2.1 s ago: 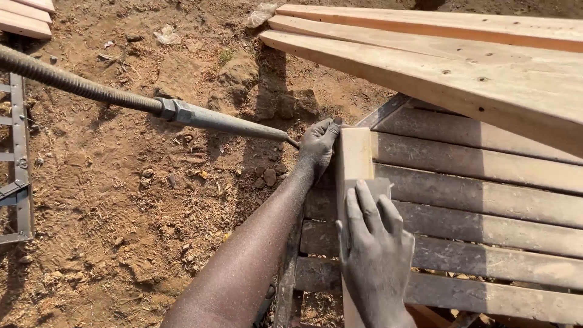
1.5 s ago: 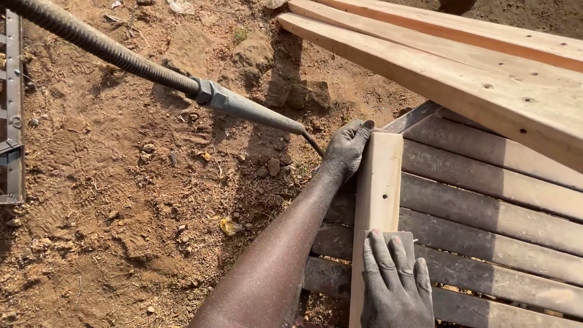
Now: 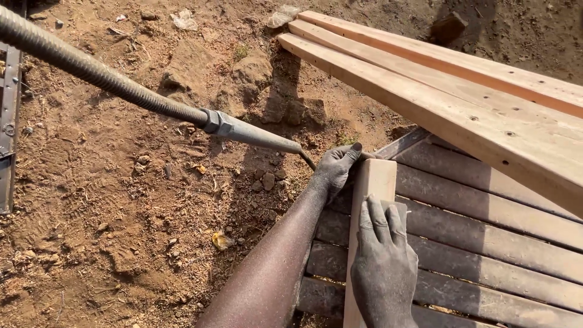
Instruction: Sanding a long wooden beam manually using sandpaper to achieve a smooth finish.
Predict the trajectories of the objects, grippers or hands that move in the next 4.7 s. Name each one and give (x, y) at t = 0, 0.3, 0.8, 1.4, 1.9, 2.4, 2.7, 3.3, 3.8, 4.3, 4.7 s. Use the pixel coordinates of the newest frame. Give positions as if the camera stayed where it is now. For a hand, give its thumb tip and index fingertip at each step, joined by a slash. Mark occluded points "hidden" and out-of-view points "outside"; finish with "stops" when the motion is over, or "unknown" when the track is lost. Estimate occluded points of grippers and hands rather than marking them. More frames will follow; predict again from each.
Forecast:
long pale wooden beam with drilled holes: (364, 244) (361, 244) (365, 263) (365, 264) (368, 289) outside outside outside outside outside outside
gray piece of sandpaper: (387, 215) (389, 200) (391, 172) (393, 180) outside outside outside outside outside outside outside
left hand: (362, 144)/(374, 156) (341, 136)/(352, 155) (347, 139)/(357, 157) (361, 141)/(370, 154) (372, 149)/(361, 162) (384, 204)/(391, 179) outside outside outside outside outside
right hand: (369, 247)/(364, 203) (365, 222)/(369, 188) (373, 205)/(370, 163) (381, 204)/(372, 161) outside outside outside outside outside outside outside

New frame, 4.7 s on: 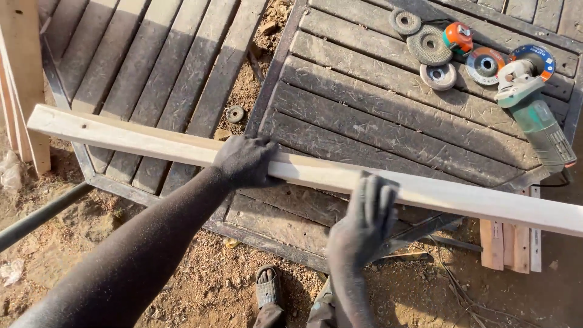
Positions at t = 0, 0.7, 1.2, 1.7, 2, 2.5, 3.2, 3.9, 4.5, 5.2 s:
long pale wooden beam with drilled holes: (364, 180) (371, 181) (371, 179) (367, 177) (381, 180) (432, 192) (456, 196) (448, 196) (487, 205) (493, 205)
gray piece of sandpaper: (377, 187) (333, 183) (321, 173) (390, 182) (526, 211) (571, 216) outside outside outside outside
left hand: (277, 179)/(268, 149) (276, 181)/(268, 149) (278, 181)/(270, 149) (268, 184)/(270, 149) (292, 183)/(286, 150) (499, 222)/(499, 194) (493, 224)/(495, 192) (497, 223)/(494, 190) (490, 223)/(497, 191) (470, 218)/(468, 189)
right hand: (361, 205)/(362, 176) (334, 219)/(327, 179) (330, 199)/(317, 169) (384, 211)/(381, 180) (509, 232)/(505, 204) (564, 243)/(564, 212) outside outside outside outside

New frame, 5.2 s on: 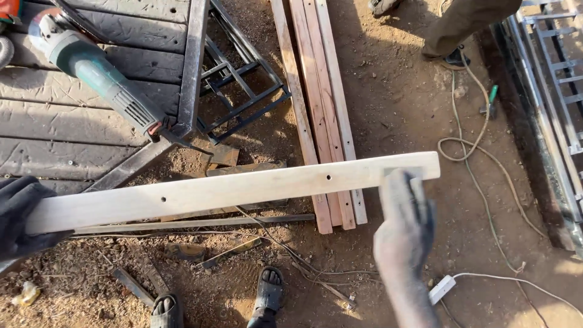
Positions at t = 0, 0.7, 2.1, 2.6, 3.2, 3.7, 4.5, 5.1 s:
long pale wooden beam with drilled holes: (155, 200) (14, 223) (12, 214) (15, 217) (19, 209) (18, 212) outside outside
gray piece of sandpaper: (403, 179) (392, 151) (258, 175) (270, 187) (270, 184) (293, 162) (146, 183) (103, 203)
left hand: (71, 234)/(54, 199) (139, 228)/(118, 184) outside outside outside outside outside outside
right hand: (405, 215)/(392, 178) (374, 185)/(376, 147) (266, 209)/(243, 175) (276, 212)/(261, 175) (280, 217)/(261, 177) (273, 188)/(262, 156) (161, 212)/(131, 174) (127, 235)/(81, 201)

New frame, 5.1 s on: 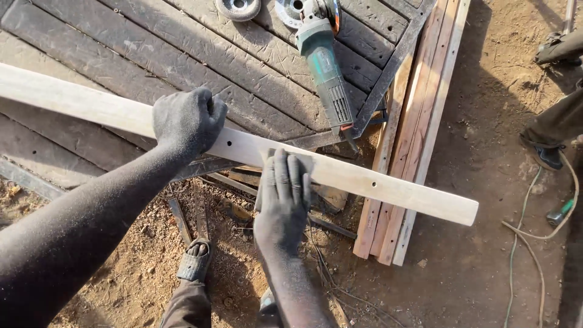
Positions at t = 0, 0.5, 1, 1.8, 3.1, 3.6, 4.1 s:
long pale wooden beam with drilled holes: (128, 115) (83, 100) (54, 89) (65, 93) (12, 73) outside outside
gray piece of sandpaper: (289, 166) (302, 158) (393, 186) (230, 150) (57, 90) (71, 91) (76, 83)
left hand: (219, 100)/(205, 113) (219, 90)/(205, 112) (215, 91)/(210, 111) (173, 90)/(172, 101) outside outside outside
right hand: (287, 198)/(283, 159) (293, 182)/(296, 150) (370, 199)/(382, 169) (221, 171)/(217, 139) (71, 128)/(41, 76) (73, 131)/(47, 75) (66, 119)/(57, 65)

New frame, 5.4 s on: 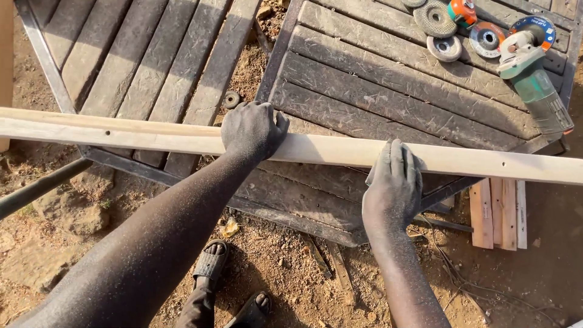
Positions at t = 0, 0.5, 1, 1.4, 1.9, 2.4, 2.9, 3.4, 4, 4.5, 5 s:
long pale wooden beam with drilled holes: (308, 149) (306, 151) (303, 151) (304, 151) (307, 148) (316, 151) (291, 153) (270, 131) (267, 134) (272, 147) (227, 140)
gray piece of sandpaper: (396, 159) (389, 158) (463, 155) (378, 163) (338, 156) (305, 155) (319, 155) (274, 137) (159, 132) (303, 147) (126, 140)
left hand: (277, 121)/(265, 125) (279, 120)/(267, 124) (279, 118)/(265, 126) (279, 120)/(266, 127) (277, 119)/(264, 126) (275, 112)/(267, 124) (120, 160)/(104, 131) (186, 137)/(187, 117) (4, 64)/(16, 81) (9, 80)/(18, 97) (1, 78)/(26, 87)
right hand: (391, 180)/(384, 146) (386, 176)/(384, 143) (448, 173)/(441, 138) (385, 197)/(371, 156) (344, 180)/(335, 146) (295, 176)/(295, 168) (310, 179)/(311, 141) (268, 156)/(266, 120) (161, 162)/(145, 119) (287, 174)/(295, 129) (139, 175)/(101, 142)

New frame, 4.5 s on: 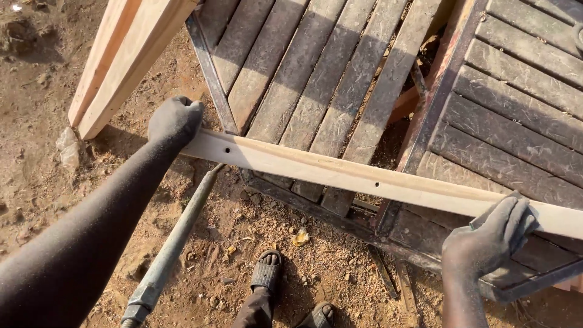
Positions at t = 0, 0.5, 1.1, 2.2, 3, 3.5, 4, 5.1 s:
long pale wooden beam with drilled holes: (455, 198) (427, 192) (458, 198) (478, 185) (444, 180) (443, 181) (450, 183) (438, 182)
gray piece of sandpaper: (513, 211) (313, 175) (326, 171) (394, 173) (419, 185) (412, 185) (424, 184) (300, 136)
left hand: (198, 100)/(199, 115) (198, 101)/(211, 108) (203, 102)/(204, 112) (283, 98)/(296, 111) (289, 103)/(292, 113) (292, 103)/(292, 114) (294, 105)/(296, 112) (284, 104)/(291, 113)
right hand: (477, 230)/(509, 191) (316, 209)/(296, 177) (329, 206)/(308, 169) (367, 187)/(382, 164) (385, 199)/(398, 176) (382, 198)/(394, 177) (392, 199)/(400, 177) (299, 165)/(286, 144)

